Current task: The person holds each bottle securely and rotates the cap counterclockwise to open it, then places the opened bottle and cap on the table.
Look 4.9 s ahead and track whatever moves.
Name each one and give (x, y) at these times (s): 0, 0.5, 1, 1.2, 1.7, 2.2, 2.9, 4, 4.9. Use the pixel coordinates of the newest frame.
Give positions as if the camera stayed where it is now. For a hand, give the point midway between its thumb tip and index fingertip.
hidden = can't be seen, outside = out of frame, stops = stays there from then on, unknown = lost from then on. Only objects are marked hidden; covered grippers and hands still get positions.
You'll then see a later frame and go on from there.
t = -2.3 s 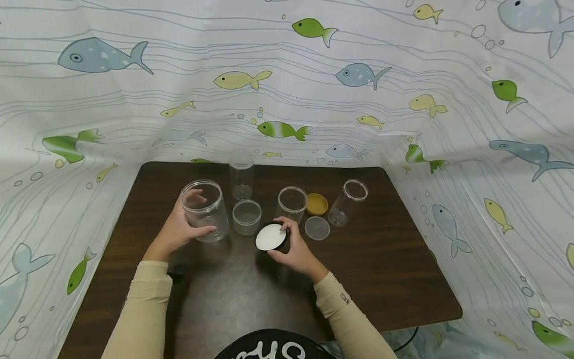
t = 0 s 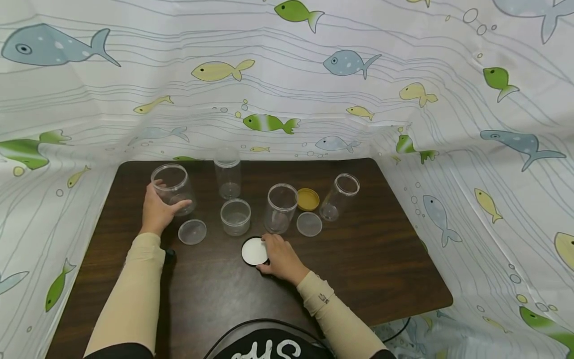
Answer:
tall clear plastic jar: (228, 177) (228, 177) (228, 177) (228, 177) (228, 177) (228, 178) (214, 179) (234, 239) (236, 256)
clear plastic screw lid: (227, 157) (227, 157) (227, 157) (227, 157) (227, 157) (226, 155) (217, 148) (243, 224) (246, 227)
left hand: (166, 190) (158, 189) (184, 164) (202, 160) (213, 164) (218, 169) (205, 170) (227, 240) (237, 245)
right hand: (254, 255) (254, 255) (254, 254) (254, 254) (255, 254) (255, 255) (254, 254) (237, 218) (236, 220)

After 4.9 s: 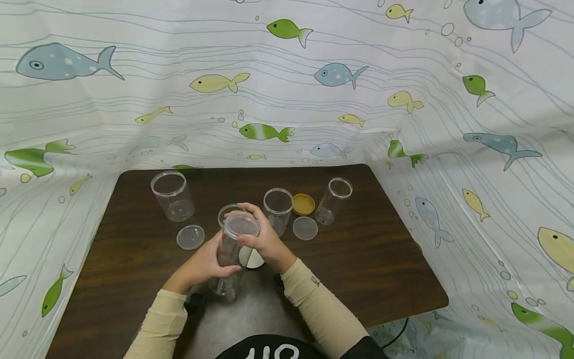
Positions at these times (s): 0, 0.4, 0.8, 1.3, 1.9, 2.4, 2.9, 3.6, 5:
tall clear plastic jar: (232, 256) (236, 240) (237, 241) (234, 248) (228, 242) (223, 236) (228, 237) (233, 253) (227, 240)
clear plastic screw lid: (242, 226) (250, 216) (250, 217) (247, 221) (237, 213) (231, 209) (241, 209) (246, 221) (238, 215)
left hand: (233, 246) (228, 248) (230, 244) (233, 251) (226, 246) (221, 240) (226, 243) (233, 255) (225, 246)
right hand: (232, 220) (240, 213) (241, 212) (238, 218) (246, 205) (238, 208) (236, 206) (238, 216) (237, 214)

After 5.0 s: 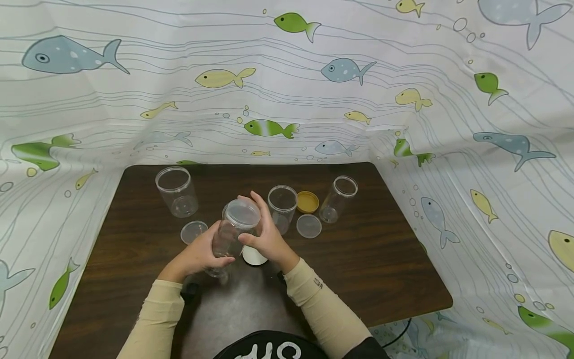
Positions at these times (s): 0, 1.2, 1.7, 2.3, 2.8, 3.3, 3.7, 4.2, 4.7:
tall clear plastic jar: (231, 237) (219, 239) (221, 238) (229, 246) (234, 259) (226, 245) (219, 238) (223, 238) (229, 248)
clear plastic screw lid: (243, 213) (224, 207) (229, 209) (243, 222) (246, 229) (234, 213) (226, 207) (231, 210) (242, 221)
left hand: (229, 243) (218, 243) (218, 242) (229, 251) (234, 262) (224, 248) (218, 240) (220, 243) (230, 253)
right hand: (242, 212) (249, 210) (245, 220) (237, 218) (235, 224) (246, 213) (247, 215) (243, 216) (236, 216)

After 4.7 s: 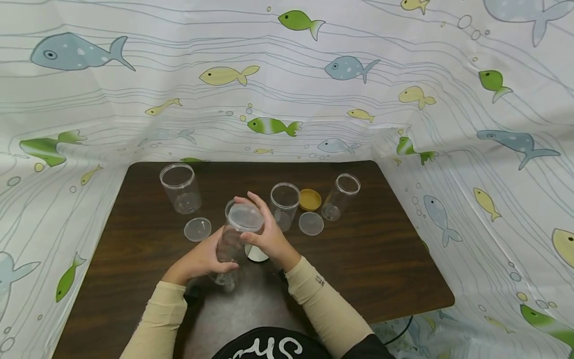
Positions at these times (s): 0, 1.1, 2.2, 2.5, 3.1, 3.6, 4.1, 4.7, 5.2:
tall clear plastic jar: (232, 244) (223, 235) (232, 243) (237, 251) (231, 244) (223, 239) (226, 239) (233, 249) (231, 249)
clear plastic screw lid: (246, 217) (227, 207) (246, 218) (249, 222) (241, 214) (230, 210) (235, 212) (245, 221) (250, 215)
left hand: (234, 249) (222, 239) (233, 248) (237, 251) (229, 249) (222, 243) (225, 244) (233, 250) (232, 251)
right hand: (239, 213) (253, 214) (242, 214) (240, 215) (252, 206) (249, 219) (245, 217) (233, 220) (241, 212)

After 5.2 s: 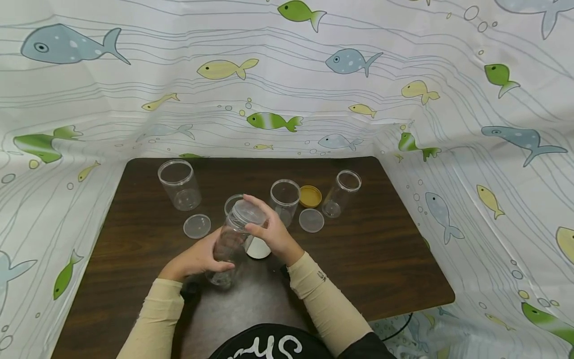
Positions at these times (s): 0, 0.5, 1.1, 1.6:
tall clear plastic jar: (231, 247) (219, 228) (204, 178) (225, 163)
clear plastic screw lid: (249, 213) (272, 211) (284, 237) (286, 244)
left hand: (231, 249) (218, 235) (205, 180) (220, 163)
right hand: (240, 210) (264, 206) (276, 235) (284, 249)

